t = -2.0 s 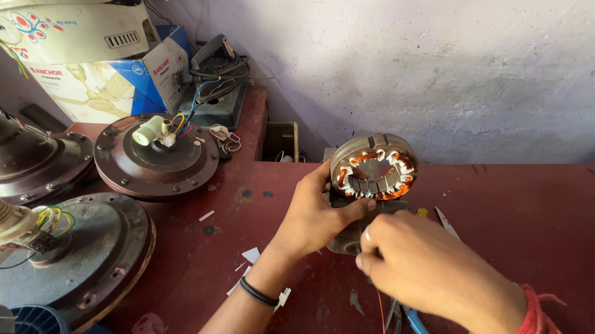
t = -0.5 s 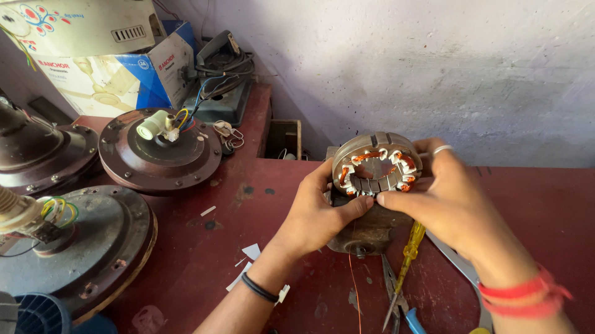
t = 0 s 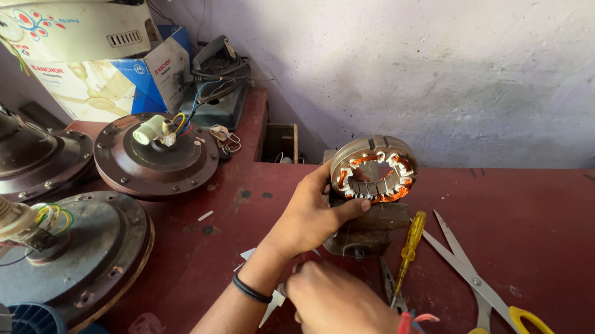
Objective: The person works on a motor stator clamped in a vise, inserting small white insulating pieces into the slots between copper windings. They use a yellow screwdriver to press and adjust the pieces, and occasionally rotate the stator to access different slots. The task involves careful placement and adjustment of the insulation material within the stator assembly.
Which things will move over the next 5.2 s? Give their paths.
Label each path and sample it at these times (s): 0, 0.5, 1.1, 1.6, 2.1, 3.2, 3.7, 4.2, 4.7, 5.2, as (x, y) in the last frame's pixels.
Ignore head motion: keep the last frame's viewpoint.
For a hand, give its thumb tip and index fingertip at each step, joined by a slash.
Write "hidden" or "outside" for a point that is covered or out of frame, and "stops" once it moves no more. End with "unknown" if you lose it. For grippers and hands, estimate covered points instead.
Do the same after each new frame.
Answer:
small folded white insulating piece: hidden hidden (410, 214) (400, 203) (380, 190) (381, 195) (380, 195) (378, 196) (376, 194) (381, 194)
left hand: (367, 206)/(363, 164) (370, 204)/(367, 164) (370, 203)/(365, 176) (368, 203)/(365, 180) (370, 200)/(368, 181) (372, 202)/(370, 181) (372, 201)/(370, 182) (370, 201)/(367, 180) (366, 197)/(364, 181) (371, 200)/(363, 178)
right hand: (313, 311)/(311, 306) (343, 332)/(350, 330) (402, 228)/(401, 205) (410, 212)/(401, 198) (385, 196)/(392, 185) (384, 201)/(392, 197) (379, 202)/(389, 199) (377, 201)/(388, 197) (377, 200)/(383, 195) (391, 199)/(397, 188)

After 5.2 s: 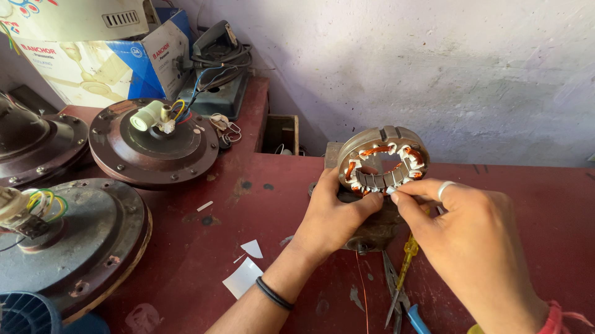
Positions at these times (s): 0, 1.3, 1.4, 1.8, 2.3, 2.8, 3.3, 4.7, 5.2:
left hand: (379, 196)/(370, 174) (387, 197)/(370, 160) (383, 199)/(366, 164) (381, 199)/(365, 165) (383, 199)/(366, 164) stops
right hand: (401, 196)/(407, 185) (399, 206)/(401, 189) (399, 207)/(397, 189) (396, 204)/(398, 189) (394, 204)/(400, 192) (393, 204)/(399, 194) (395, 206)/(397, 191) (396, 204)/(397, 193) (400, 201)/(400, 186)

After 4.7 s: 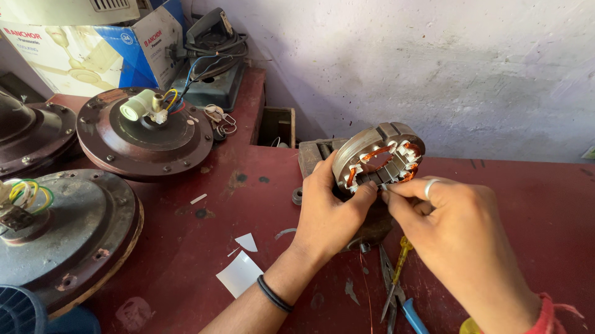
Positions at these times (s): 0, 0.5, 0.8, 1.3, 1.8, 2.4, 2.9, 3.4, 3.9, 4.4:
left hand: (372, 184)/(365, 156) (378, 191)/(366, 158) (380, 191)/(365, 159) (380, 195)/(370, 161) (377, 196)/(367, 162) (377, 186)/(367, 157) (381, 194)/(369, 158) stops
right hand: (391, 196)/(393, 185) (396, 194)/(396, 178) (401, 196)/(400, 182) (392, 197)/(396, 184) (398, 203)/(398, 185) (403, 208)/(403, 191) (403, 209)/(403, 198) (406, 203)/(405, 192) (396, 203)/(403, 188) (394, 205)/(398, 189)

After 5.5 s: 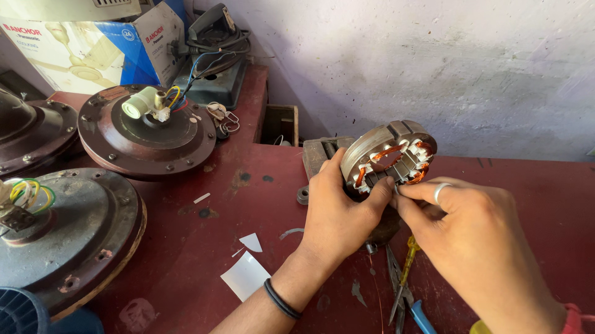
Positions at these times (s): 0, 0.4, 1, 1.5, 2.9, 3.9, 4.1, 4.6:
left hand: (390, 181)/(373, 162) (386, 186)/(365, 154) (390, 190)/(366, 158) stops
right hand: (403, 202)/(407, 188) (403, 203)/(402, 178) (420, 201)/(417, 183) (404, 201)/(409, 183) (411, 203)/(410, 186) (401, 190)/(411, 178) stops

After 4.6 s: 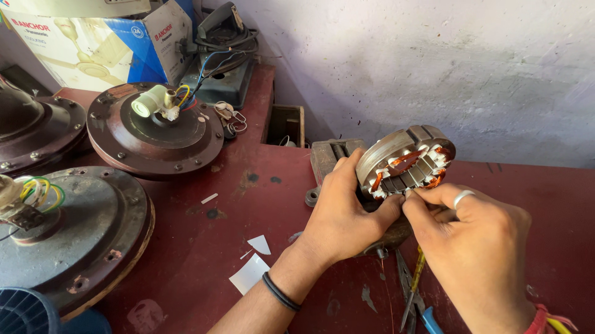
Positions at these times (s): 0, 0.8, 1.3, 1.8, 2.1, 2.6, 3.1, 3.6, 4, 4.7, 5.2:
left hand: (399, 201)/(381, 163) (400, 201)/(379, 161) (400, 203)/(376, 158) (398, 202)/(380, 166) (400, 202)/(388, 164) (398, 202)/(388, 159) (396, 203)/(387, 159) (398, 204)/(390, 164) (397, 202)/(386, 156) (399, 202)/(385, 162) (401, 202)/(393, 162)
right hand: (411, 195)/(421, 188) (422, 208)/(419, 193) (421, 197)/(437, 183) (416, 199)/(423, 131) (418, 193)/(412, 145) (412, 193)/(398, 151) (412, 194)/(398, 153) (413, 180)/(406, 139) (402, 178)/(400, 146) (406, 163)/(413, 141) (402, 173)/(406, 138)

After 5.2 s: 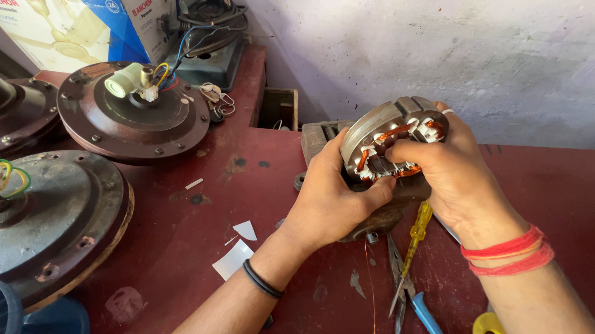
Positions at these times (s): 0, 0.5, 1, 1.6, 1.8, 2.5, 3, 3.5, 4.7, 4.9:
motor stator with copper windings: (395, 139) (395, 139) (394, 140) (389, 141) (390, 139) (389, 141) (391, 140) (392, 142) (415, 162) (424, 168)
left hand: (393, 183)/(385, 139) (395, 183)/(386, 138) (393, 183)/(385, 127) (386, 184)/(376, 119) (383, 179)/(382, 124) (389, 184)/(380, 130) (393, 184)/(381, 136) (378, 187)/(378, 136) (387, 276)/(318, 193) (373, 307)/(312, 238)
right hand: (395, 152)/(401, 115) (400, 153)/(396, 127) (413, 155)/(425, 108) (421, 191)/(427, 141) (424, 179)/(424, 129) (402, 172)/(405, 123) (404, 177)/(405, 124) (411, 179)/(408, 124) (456, 198)/(430, 152) (451, 213)/(431, 156)

